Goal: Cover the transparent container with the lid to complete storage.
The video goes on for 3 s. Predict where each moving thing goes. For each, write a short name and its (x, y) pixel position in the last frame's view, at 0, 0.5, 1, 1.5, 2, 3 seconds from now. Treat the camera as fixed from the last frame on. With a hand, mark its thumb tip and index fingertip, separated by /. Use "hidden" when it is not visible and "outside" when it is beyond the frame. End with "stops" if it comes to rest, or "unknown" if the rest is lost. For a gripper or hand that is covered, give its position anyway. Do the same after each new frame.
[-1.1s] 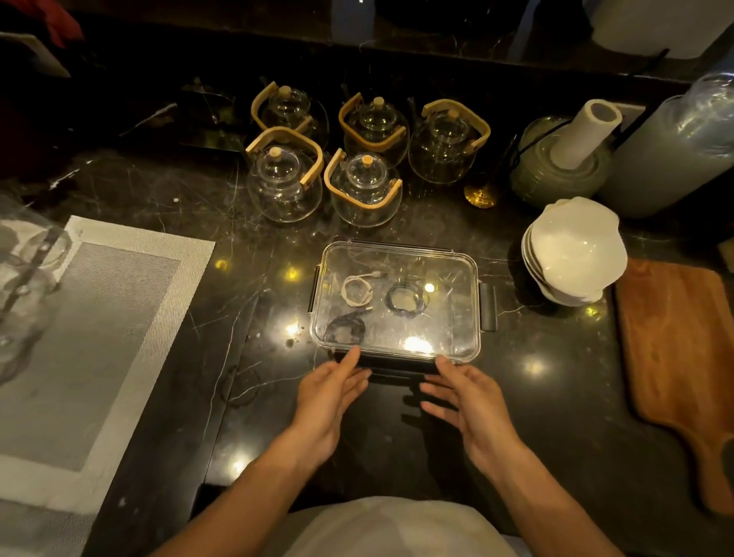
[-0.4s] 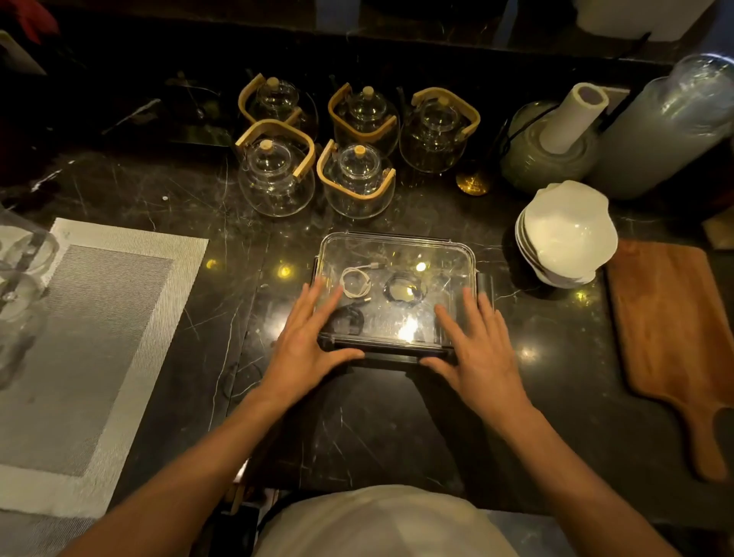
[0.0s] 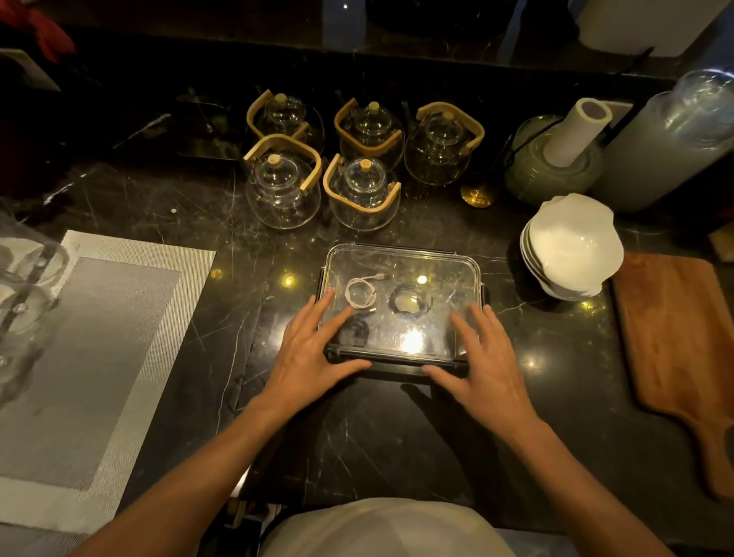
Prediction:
clear plastic lid with black latches: (400, 302) (400, 300) (400, 301) (399, 300) (357, 289) (284, 279)
transparent rectangular container: (399, 311) (399, 309) (399, 310) (398, 308) (357, 297) (287, 289)
left hand: (366, 357)/(342, 295) (340, 305)/(333, 278) (331, 297)/(312, 281) (323, 298)/(323, 288) (284, 302)/(281, 293) (214, 307)/(205, 290)
right hand: (433, 361)/(460, 310) (470, 322)/(460, 328) (476, 302)/(478, 297) (465, 292)/(460, 284) (419, 286)/(420, 259) (350, 267)/(349, 254)

